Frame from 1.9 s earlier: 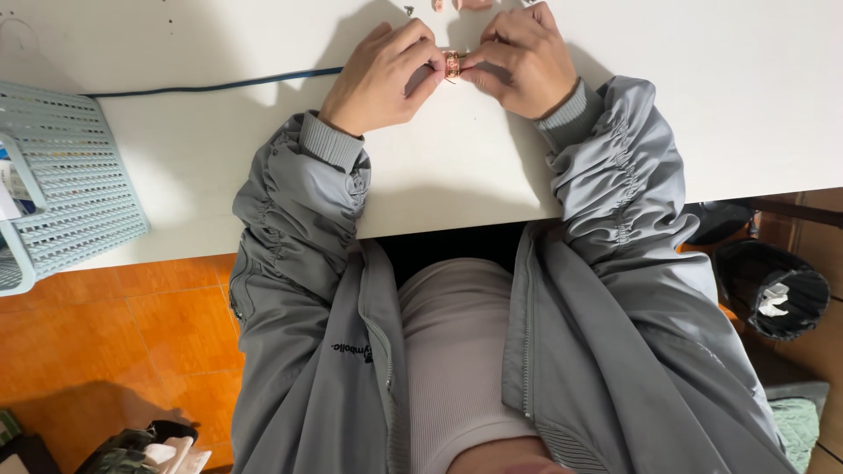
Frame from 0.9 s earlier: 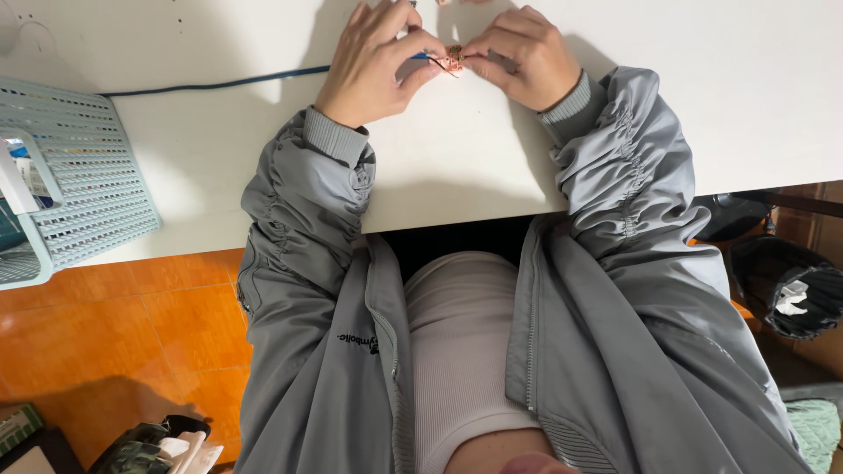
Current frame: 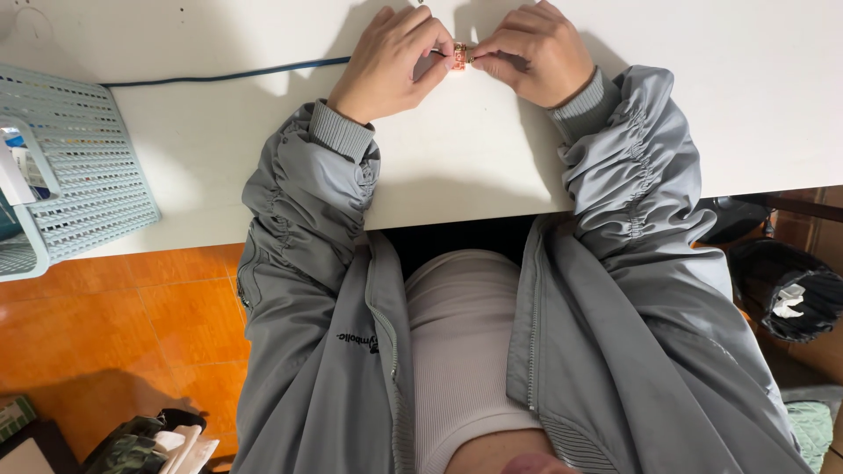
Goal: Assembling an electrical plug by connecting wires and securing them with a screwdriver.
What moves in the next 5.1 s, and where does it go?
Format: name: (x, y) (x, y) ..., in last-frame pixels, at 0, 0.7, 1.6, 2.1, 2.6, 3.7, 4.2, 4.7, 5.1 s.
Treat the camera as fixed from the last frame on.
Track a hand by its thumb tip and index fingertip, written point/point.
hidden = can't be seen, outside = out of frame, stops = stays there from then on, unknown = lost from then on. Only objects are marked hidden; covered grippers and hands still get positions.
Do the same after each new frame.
clear-handled screwdriver: hidden hidden hidden outside outside outside outside outside (497, 11)
small pink pin retainer: outside outside outside outside outside outside outside (456, 48) (454, 50)
left hand: (448, 57)/(442, 55) (446, 58)/(439, 60) (455, 71)/(448, 48) (442, 66)/(448, 52) (442, 67)/(451, 51) (441, 59)/(434, 16) outside (462, 67)/(455, 42) (460, 74)/(439, 54)
right hand: (471, 63)/(476, 53) (462, 65)/(455, 58) (461, 67)/(459, 54) (456, 65)/(455, 53) (452, 65)/(460, 52) (450, 66)/(459, 46) outside unknown

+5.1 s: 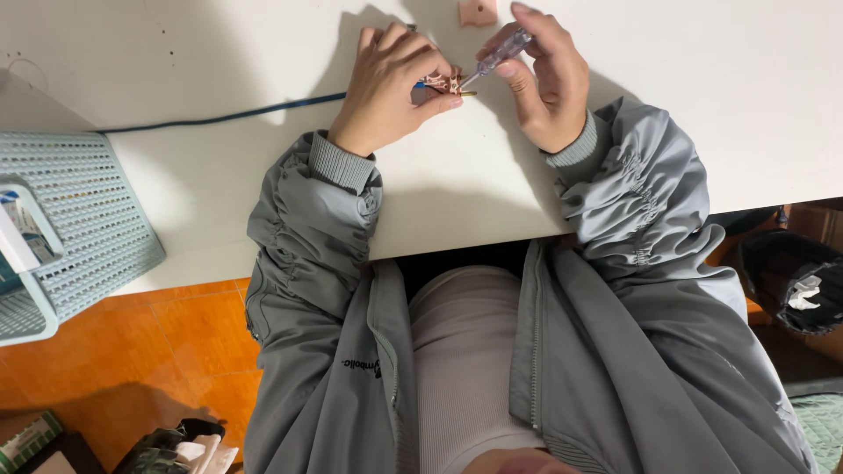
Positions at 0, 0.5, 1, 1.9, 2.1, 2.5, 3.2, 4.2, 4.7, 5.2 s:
pink plug cover: (477, 12) (477, 12) (477, 12) (477, 12) (477, 12) (477, 12) (477, 12) (463, 37) (445, 86) (443, 88)
clear-handled screwdriver: (498, 57) (489, 68) (466, 79) (472, 90) (483, 82) (478, 82) (473, 94) (511, 38) (491, 74) (494, 73)
small metal screw: (412, 26) hidden hidden hidden hidden hidden hidden (392, 24) hidden hidden
left hand: (462, 104)/(439, 86) (463, 104)/(443, 83) (460, 105)/(442, 82) (459, 104)/(436, 87) (457, 105)/(438, 83) (458, 103)/(439, 82) (457, 106)/(437, 88) (415, 27)/(392, 34) (413, 25)/(383, 51) (419, 61)/(404, 65)
right hand: (506, 65)/(519, 14) (495, 67)/(506, 27) (465, 80)/(458, 36) (466, 88)/(460, 59) (471, 81)/(469, 56) (468, 84)/(471, 48) (467, 91)/(459, 59) (468, 51)/(476, 28) (445, 103)/(453, 74) (444, 105)/(459, 72)

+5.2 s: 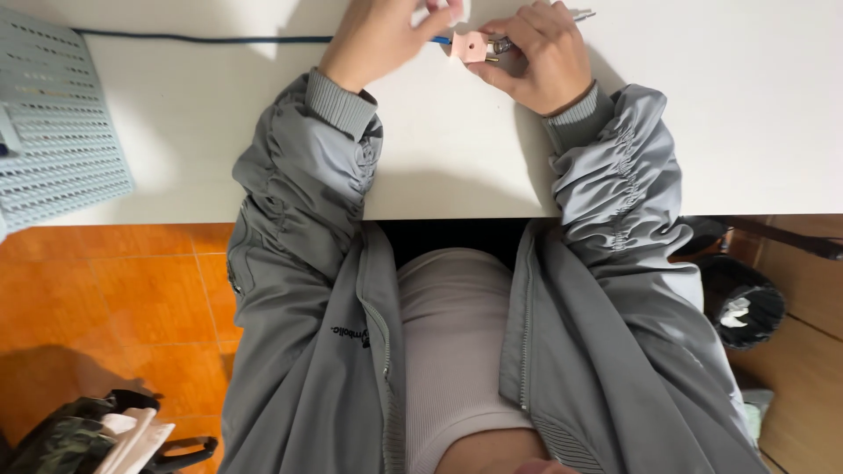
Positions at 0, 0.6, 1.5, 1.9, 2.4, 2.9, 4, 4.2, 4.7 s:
pink two-pin plug body with blue cable: (470, 50) (478, 42) outside outside outside outside outside outside outside
pink plug cover: (469, 46) (479, 38) outside outside outside outside outside outside outside
clear-handled screwdriver: (527, 36) (539, 34) outside outside outside outside outside outside outside
left hand: (454, 8)/(436, 11) (481, 36)/(489, 13) outside outside outside outside outside outside outside
right hand: (468, 64)/(488, 32) (476, 58)/(492, 21) outside outside outside outside (520, 2)/outside (510, 2)/outside outside

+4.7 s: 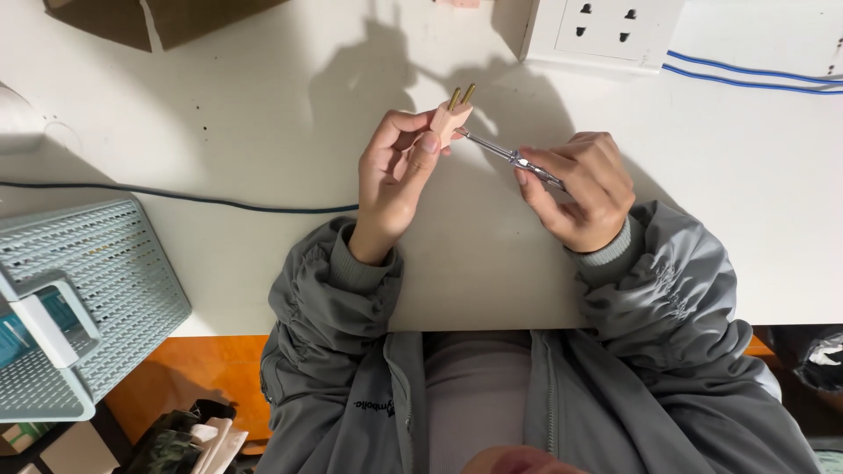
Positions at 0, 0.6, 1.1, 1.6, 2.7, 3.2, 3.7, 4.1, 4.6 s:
pink two-pin plug body with blue cable: (448, 121) (466, 145) (471, 139) (468, 139) (469, 137) (459, 133) (464, 141) (468, 138) (466, 131)
pink plug cover: (452, 122) (470, 147) (476, 141) (472, 141) (473, 139) (463, 135) (468, 143) (472, 141) (469, 135)
clear-handled screwdriver: (519, 161) (528, 159) (531, 145) (521, 143) (530, 139) (510, 149) (518, 154) (519, 156) (515, 151)
left hand: (433, 142)/(437, 127) (463, 167)/(448, 148) (464, 160)/(453, 141) (463, 159)/(451, 142) (463, 162)/(450, 149) (448, 144)/(446, 138) (450, 160)/(448, 150) (449, 148)/(445, 152) (445, 146)/(445, 147)
right hand: (523, 166)/(524, 153) (520, 166)/(533, 150) (519, 151)/(532, 135) (517, 156)/(523, 138) (523, 149)/(540, 139) (516, 149)/(508, 153) (515, 163)/(513, 163) (528, 156)/(503, 165) (511, 161)/(512, 159)

